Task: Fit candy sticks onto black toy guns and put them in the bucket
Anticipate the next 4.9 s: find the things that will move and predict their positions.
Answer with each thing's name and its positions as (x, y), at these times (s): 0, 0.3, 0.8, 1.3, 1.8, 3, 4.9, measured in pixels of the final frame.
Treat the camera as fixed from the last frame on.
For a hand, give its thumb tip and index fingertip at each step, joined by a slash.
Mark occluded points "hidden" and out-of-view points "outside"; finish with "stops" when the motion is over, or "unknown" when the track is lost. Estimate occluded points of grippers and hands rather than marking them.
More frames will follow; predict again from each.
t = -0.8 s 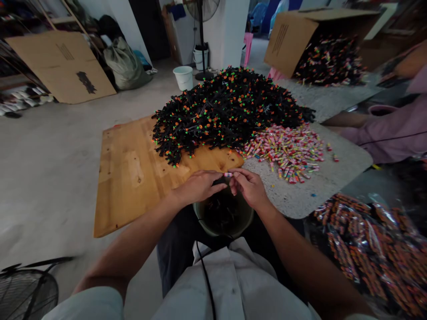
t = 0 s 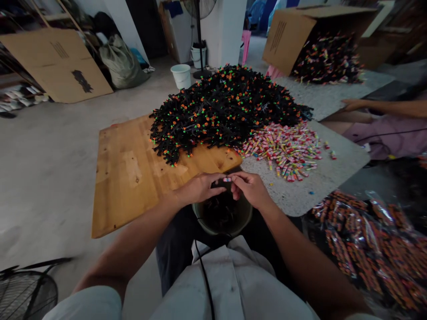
black toy gun: hidden hidden (184, 159) (173, 159) (207, 176) (213, 181) hidden
pink candy stick: hidden hidden (273, 161) (254, 164) (225, 170) (225, 176) hidden
left hand: (224, 190)/(228, 182) (224, 192)/(227, 190) (188, 165)/(189, 163) (178, 163)/(175, 161) (209, 186)/(212, 175) (219, 186)/(221, 174) unknown
right hand: (230, 176)/(227, 181) (229, 183)/(227, 188) (269, 163)/(274, 164) unknown

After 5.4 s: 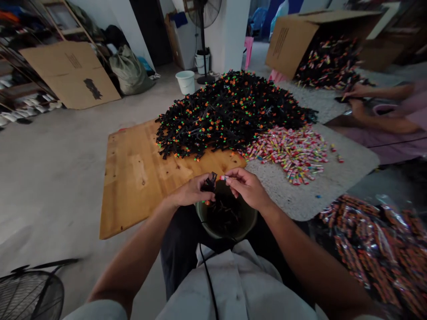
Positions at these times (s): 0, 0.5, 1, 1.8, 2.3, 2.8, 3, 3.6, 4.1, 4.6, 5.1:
black toy gun: (209, 184) (216, 184) (218, 189) hidden hidden hidden hidden hidden hidden hidden hidden
pink candy stick: (225, 178) (230, 178) (231, 185) hidden hidden hidden hidden hidden hidden hidden hidden
black toy gun: hidden hidden hidden (196, 154) (200, 161) (203, 168) (209, 172) (218, 182) (219, 183) (221, 185) (223, 187)
pink candy stick: hidden hidden hidden (262, 159) (266, 173) (242, 181) (240, 176) (229, 180) (231, 182) (231, 184) (233, 185)
left hand: (215, 197)/(212, 188) (226, 192)/(225, 188) (225, 194)/(229, 186) (198, 157)/(198, 157) unknown
right hand: (226, 180)/(226, 179) (230, 178)/(229, 177) (231, 186)/(228, 186) (265, 161)/(266, 159) (264, 176)/(263, 172) (242, 175)/(245, 176) (242, 170)/(244, 174) (230, 181)/(227, 179) (232, 183)/(228, 181) (233, 184)/(230, 182) (235, 185)/(231, 184)

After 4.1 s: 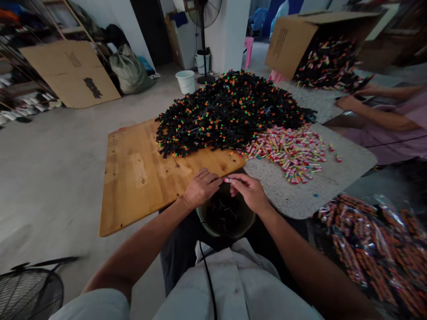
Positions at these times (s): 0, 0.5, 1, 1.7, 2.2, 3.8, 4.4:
black toy gun: (218, 181) (220, 183) (222, 185) (220, 191) (227, 209) hidden hidden
pink candy stick: (230, 180) (230, 182) (232, 183) (231, 191) (231, 208) hidden hidden
black toy gun: hidden hidden hidden hidden hidden (201, 168) (189, 165)
left hand: (219, 185)/(222, 181) (224, 188)/(225, 178) (227, 192)/(228, 179) (230, 198)/(232, 192) (218, 182)/(217, 178) (201, 174)/(207, 169) (197, 158)/(195, 158)
right hand: (230, 181)/(227, 179) (231, 182)/(228, 180) (233, 183)/(230, 182) (232, 191)/(229, 191) (265, 178)/(261, 180) unknown

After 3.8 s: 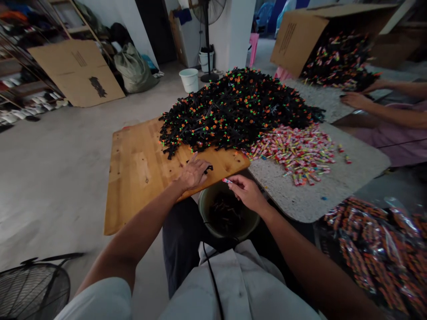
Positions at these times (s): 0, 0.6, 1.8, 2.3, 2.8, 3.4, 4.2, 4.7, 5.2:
black toy gun: (206, 169) (194, 166) stops
pink candy stick: hidden (231, 180) (233, 178) (237, 182) (236, 180) (241, 178) (246, 186) hidden hidden
black toy gun: hidden (198, 157) (215, 175) (219, 179) (220, 182) (217, 182) (210, 175) (223, 183) (216, 180)
left hand: (205, 174)/(211, 169) (201, 158)/(198, 158) (227, 181)/(227, 174) (230, 186)/(231, 181) (232, 189)/(233, 187) (217, 162)/(224, 176) (203, 170)/(203, 174) (227, 189)/(220, 175) (226, 184)/(220, 185)

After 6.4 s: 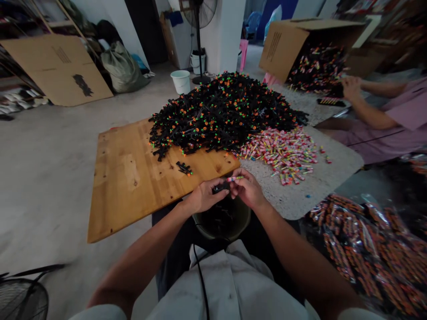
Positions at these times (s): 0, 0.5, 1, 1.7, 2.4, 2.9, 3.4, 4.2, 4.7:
black toy gun: (184, 168) (184, 168) (184, 168) (184, 168) (184, 171) (184, 173) (203, 167) (208, 170) (207, 171)
black toy gun: (220, 187) (219, 188) (218, 189) (218, 196) hidden hidden hidden hidden hidden
pink candy stick: (234, 179) (230, 181) (231, 185) (230, 193) hidden hidden hidden hidden hidden
pink candy stick: hidden hidden hidden hidden (286, 173) (284, 177) (221, 189) (222, 186) (227, 184)
left hand: (228, 191)/(230, 189) (228, 192)/(231, 189) (224, 195)/(229, 186) (224, 199)/(228, 196) unknown
right hand: (233, 179)/(235, 178) (232, 182)/(231, 181) (232, 188)/(229, 186) (232, 195)/(229, 194) (285, 177)/(285, 173) (280, 179)/(280, 180) (220, 188)/(223, 188) (220, 186)/(222, 185) (226, 185)/(228, 185)

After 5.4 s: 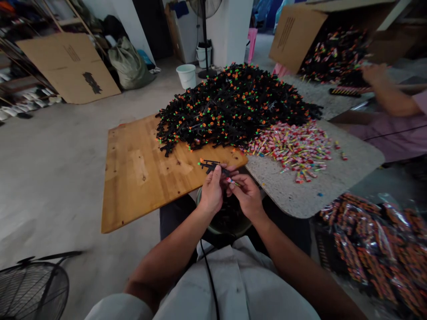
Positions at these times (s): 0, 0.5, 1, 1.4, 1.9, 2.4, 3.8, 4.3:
black toy gun: (213, 168) (213, 168) (215, 174) (224, 191) hidden hidden hidden hidden
black toy gun: hidden hidden hidden hidden (197, 144) (194, 156) (228, 179) (229, 181)
pink candy stick: hidden hidden hidden hidden (287, 162) (274, 175) (241, 178) (240, 181)
left hand: (219, 164)/(226, 166) (222, 166)/(227, 172) (223, 171)/(228, 177) (214, 186)/(217, 182) (200, 148)/(198, 143) (202, 161)/(197, 155) (233, 181)/(236, 171) (236, 187)/(232, 176)
right hand: (229, 185)/(231, 181) (230, 184)/(231, 181) (234, 183)/(233, 180) (247, 195)/(243, 192) (282, 164)/(290, 162) (270, 176)/(271, 176) (240, 178)/(241, 177) (240, 178)/(240, 178)

